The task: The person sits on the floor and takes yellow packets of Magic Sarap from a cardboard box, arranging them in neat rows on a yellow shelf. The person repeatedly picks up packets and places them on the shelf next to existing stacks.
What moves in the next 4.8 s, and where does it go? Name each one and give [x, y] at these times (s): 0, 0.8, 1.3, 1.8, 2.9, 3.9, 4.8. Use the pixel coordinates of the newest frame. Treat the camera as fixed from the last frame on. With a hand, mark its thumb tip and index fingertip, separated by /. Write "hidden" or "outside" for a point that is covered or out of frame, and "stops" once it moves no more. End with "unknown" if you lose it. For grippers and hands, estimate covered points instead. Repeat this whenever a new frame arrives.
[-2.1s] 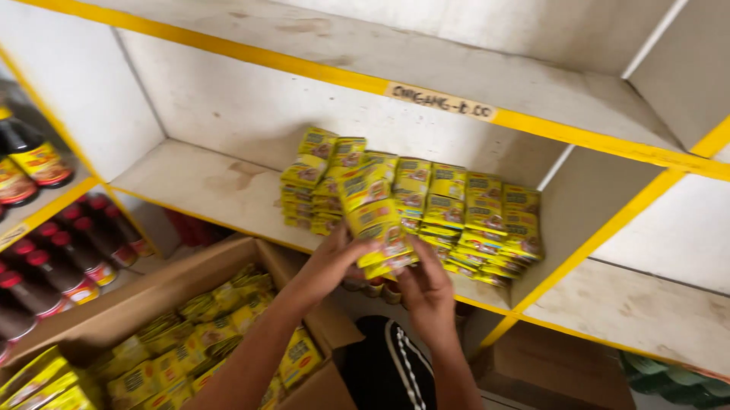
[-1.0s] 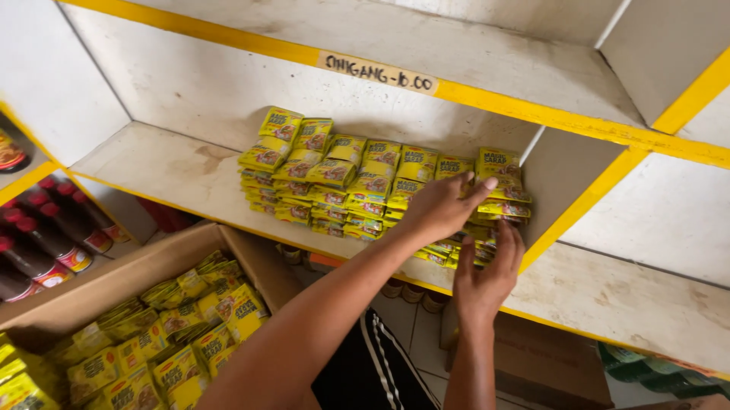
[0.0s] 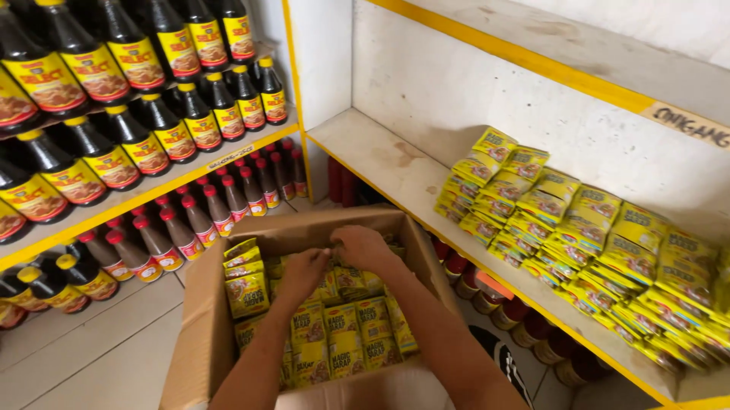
yellow Magic Sarap packet bundle: hidden [335, 243] [331, 269] [332, 276] [350, 218] [728, 271] outside
left hand: [326, 251]/[325, 258] [319, 239]/[299, 219] [321, 238]/[301, 219] [317, 234]/[315, 236] [353, 238]/[351, 227] [722, 290]/[703, 275] [515, 251]/[515, 248]
right hand: [336, 250]/[336, 241] [335, 249]/[334, 222] [327, 248]/[326, 216] [326, 245]/[328, 234] [371, 241]/[363, 229] [713, 318]/outside [648, 331]/[665, 325]

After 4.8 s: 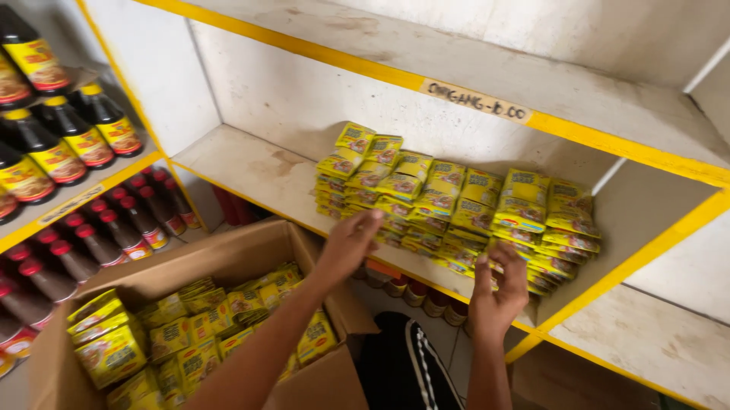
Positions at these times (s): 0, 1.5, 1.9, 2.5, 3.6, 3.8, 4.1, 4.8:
yellow Magic Sarap packet bundle: hidden [220, 288] [171, 301] [153, 275] [147, 278] [137, 275] [136, 275] [143, 278]
left hand: [375, 218]/[382, 217] [179, 305]/[184, 304] [146, 283]/[184, 288] [121, 290]/[131, 281] [142, 296]/[127, 275] [135, 293]/[117, 274] [136, 292]/[116, 274] [129, 296]/[116, 278]
right hand: [480, 258]/[489, 250] [233, 308]/[221, 276] [177, 316]/[152, 273] [192, 241]/[212, 222] [182, 248]/[193, 234] [173, 267]/[187, 250] [159, 277]/[171, 263] [181, 250]/[163, 256]

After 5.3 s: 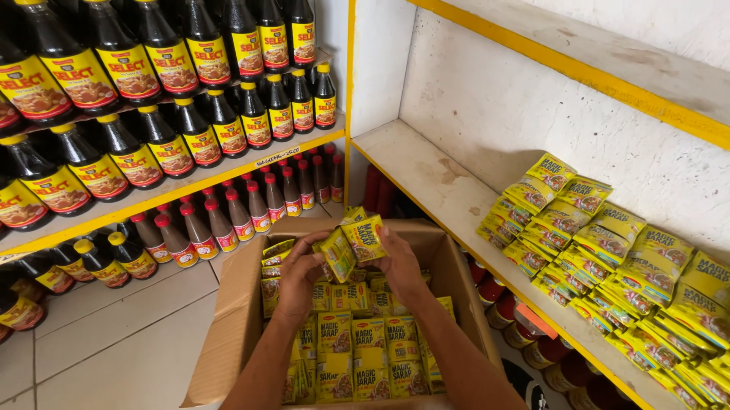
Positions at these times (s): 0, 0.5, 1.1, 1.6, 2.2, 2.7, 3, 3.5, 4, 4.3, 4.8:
yellow Magic Sarap packet bundle: [349, 243] [360, 234] [325, 248] [327, 251] [361, 244] [370, 285] [380, 314] [591, 293] [699, 304] [715, 300] [711, 293]
left hand: [317, 256]/[327, 235] [336, 270]/[355, 241] [323, 245]/[323, 236] [292, 245]/[302, 234] [307, 238]/[334, 237] [344, 263]/[347, 247] [360, 281]/[363, 264] [615, 376]/[597, 314] [725, 350]/[722, 308] [727, 332]/outside [720, 329]/outside
right hand: [387, 229]/[364, 231] [353, 262]/[371, 229] [365, 262]/[363, 229] [348, 269]/[349, 235] [378, 272]/[392, 237] [428, 326]/[411, 280] [435, 355]/[415, 314] [660, 362]/[655, 323] [670, 396]/[712, 377] [639, 392]/[653, 371] outside

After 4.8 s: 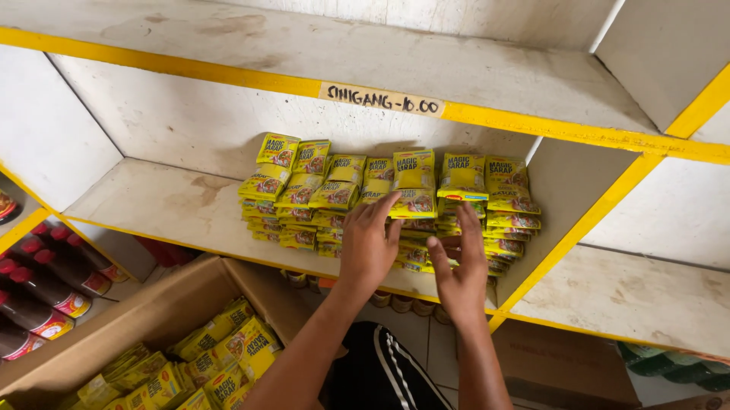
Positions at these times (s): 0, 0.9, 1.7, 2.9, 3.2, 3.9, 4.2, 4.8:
yellow Magic Sarap packet bundle: hidden hidden hidden [108, 356] [110, 327] [90, 334] [79, 346] [72, 348]
left hand: [399, 221]/[395, 190] [269, 285]/[257, 262] [160, 361]/[160, 350] [107, 383]/[98, 340] [101, 362]/[65, 340] [39, 353]/[11, 350] [51, 352]/[30, 339] [33, 350]/[16, 339]
right hand: [432, 242]/[458, 206] [300, 325]/[300, 317] [213, 348]/[222, 324] [109, 351]/[115, 330] [109, 303]/[122, 295] [121, 298]/[122, 300] [94, 335]/[95, 306] [101, 332]/[98, 306]

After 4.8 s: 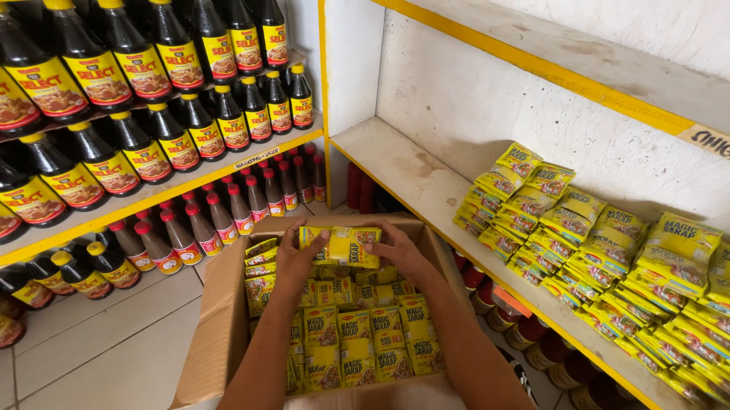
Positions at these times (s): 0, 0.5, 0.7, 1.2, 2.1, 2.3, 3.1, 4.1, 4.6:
yellow Magic Sarap packet bundle: [340, 246] [356, 236] [383, 239] [544, 259] [640, 245] [649, 242] [646, 244] [617, 234] [617, 234]
left hand: [326, 234]/[308, 220] [322, 233]/[319, 228] [363, 244]/[365, 232] [530, 247]/[520, 232] [620, 271]/[634, 243] [624, 265]/[637, 238] [635, 280]/[639, 250] [438, 277]/[429, 251] [325, 282]/[326, 278]
right hand: [366, 246]/[362, 226] [383, 246]/[378, 227] [406, 261]/[410, 245] [546, 300]/[568, 300] [597, 304]/[626, 297] [586, 306]/[607, 300] [693, 297]/[700, 289] [487, 337]/[487, 329] [340, 283]/[335, 280]

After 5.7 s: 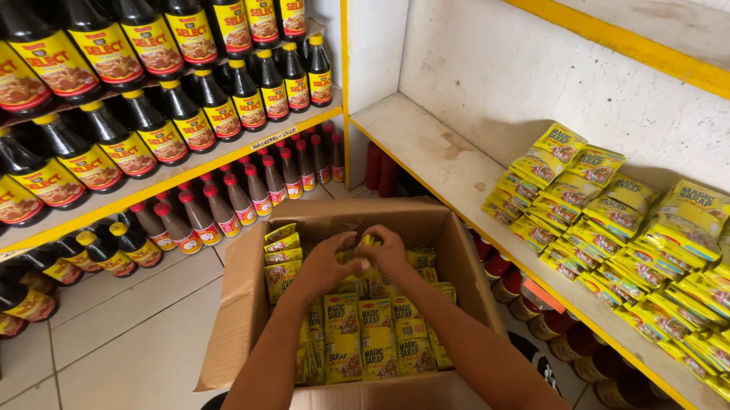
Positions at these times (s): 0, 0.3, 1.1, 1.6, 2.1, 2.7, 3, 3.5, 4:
yellow Magic Sarap packet bundle: [364, 251] [368, 254] [357, 237] [354, 239] [350, 242] [338, 225] [348, 222] [358, 208] [587, 206]
left hand: [364, 265]/[351, 234] [362, 288]/[353, 232] [364, 266]/[351, 232] [355, 254]/[367, 256] [355, 254]/[363, 259] [331, 223]/[352, 226] [325, 222]/[345, 221] [346, 235]/[330, 210] [552, 234]/[539, 207]
right hand: [361, 249]/[365, 237] [375, 233]/[373, 225] [387, 212]/[377, 212] [375, 221]/[373, 219] [368, 226]/[365, 213] [348, 253]/[358, 224] [351, 257]/[357, 222] [374, 234]/[371, 212] [581, 253]/[591, 229]

